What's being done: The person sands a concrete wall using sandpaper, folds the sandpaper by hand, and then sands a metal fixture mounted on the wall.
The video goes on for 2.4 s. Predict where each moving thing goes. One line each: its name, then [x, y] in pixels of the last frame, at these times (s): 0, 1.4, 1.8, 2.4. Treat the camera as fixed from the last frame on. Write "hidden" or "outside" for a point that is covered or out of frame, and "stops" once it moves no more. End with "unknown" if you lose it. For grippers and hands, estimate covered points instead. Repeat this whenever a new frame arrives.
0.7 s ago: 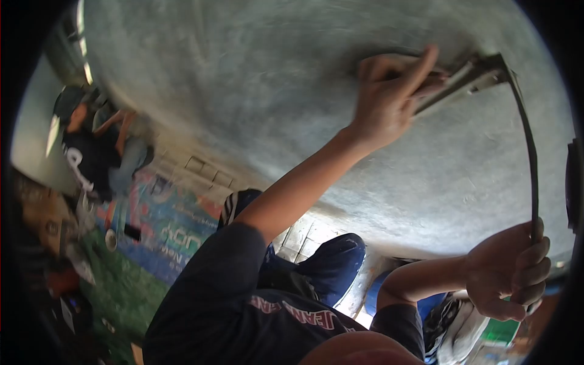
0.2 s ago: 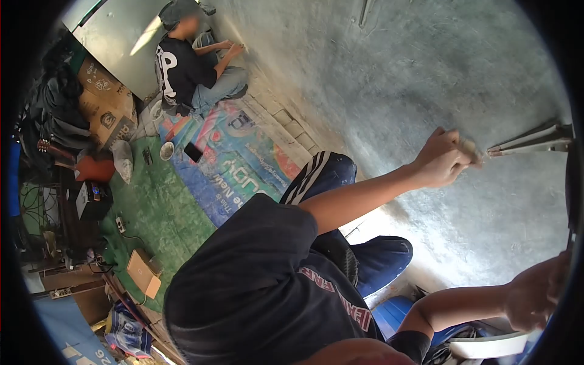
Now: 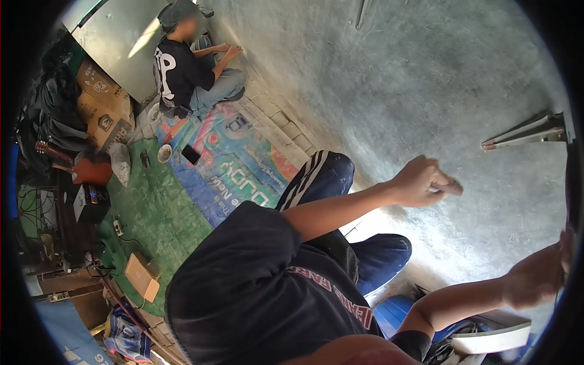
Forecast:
folded piece of sandpaper: [448, 187] [435, 273] [484, 244] [519, 160]

